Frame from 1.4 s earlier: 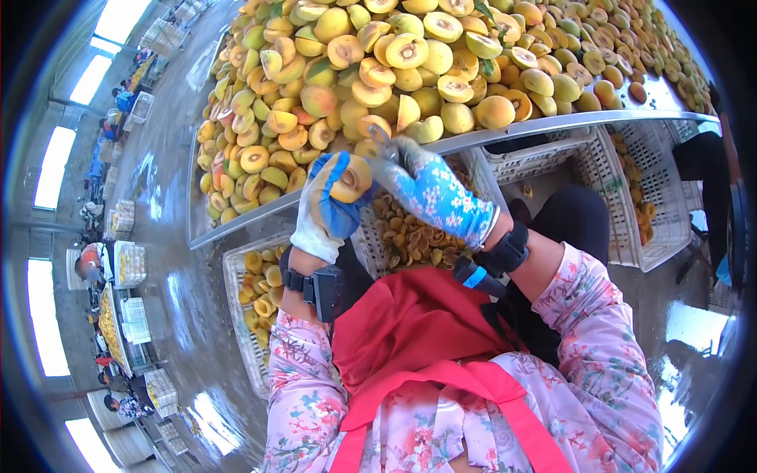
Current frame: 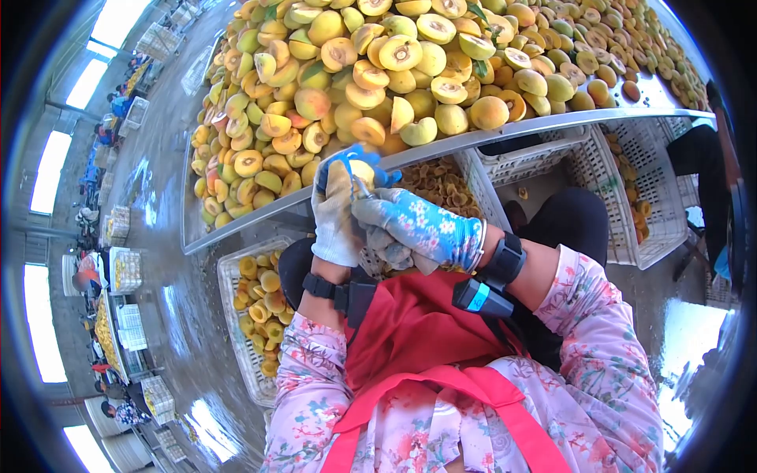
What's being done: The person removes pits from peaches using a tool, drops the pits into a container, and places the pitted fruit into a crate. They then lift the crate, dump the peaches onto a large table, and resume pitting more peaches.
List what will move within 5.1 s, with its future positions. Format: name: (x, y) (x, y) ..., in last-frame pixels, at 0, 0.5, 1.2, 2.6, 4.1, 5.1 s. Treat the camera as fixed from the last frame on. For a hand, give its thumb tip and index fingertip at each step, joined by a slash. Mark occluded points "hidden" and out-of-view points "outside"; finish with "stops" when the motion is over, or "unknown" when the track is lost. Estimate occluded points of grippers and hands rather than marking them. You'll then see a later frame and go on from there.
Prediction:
yellow peach half: (358, 175) (358, 174) (238, 259) hidden hidden hidden
yellow peach half: hidden hidden hidden (353, 189) (332, 187) hidden
left hand: (350, 173)/(356, 150) (342, 167)/(354, 151) (222, 240)/(225, 234) (331, 169)/(347, 163) (310, 167)/(343, 156) (221, 185)/(209, 179)
right hand: (360, 203)/(366, 225) (353, 208)/(366, 229) (418, 239)/(419, 218) (363, 212)/(375, 194) (372, 206)/(382, 241) (427, 248)/(436, 238)

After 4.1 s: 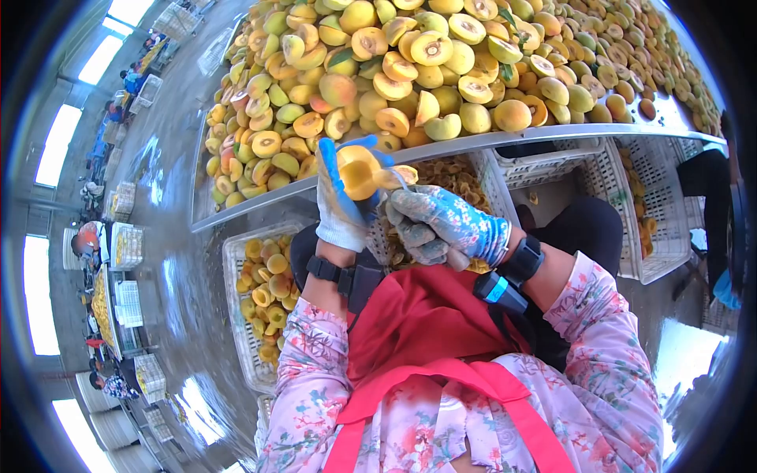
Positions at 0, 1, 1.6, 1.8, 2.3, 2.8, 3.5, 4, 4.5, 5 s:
metal pitting tool: (400, 180) hidden (370, 178) (380, 194) (379, 191) (380, 191) (387, 196) (386, 190) (380, 190) (371, 189)
yellow peach half: (266, 144) (266, 144) (357, 178) (370, 180) (375, 177) (377, 179) (386, 183) (384, 179) (382, 176) (374, 175)
left hand: (338, 150)/(369, 143) (239, 163)/(226, 156) (349, 170)/(350, 150) (354, 159)/(370, 140) (349, 167)/(361, 149) (347, 167)/(365, 149) (355, 165)/(380, 154) (366, 162)/(383, 151) (365, 164)/(379, 149) (350, 164)/(380, 146)
right hand: (399, 193)/(406, 229) (441, 242)/(450, 233) (376, 208)/(380, 184) (383, 209)/(398, 193) (376, 207)/(380, 223) (375, 204)/(376, 224) (378, 208)/(394, 231) (380, 203)/(385, 232) (377, 199)/(382, 225) (369, 206)/(381, 227)

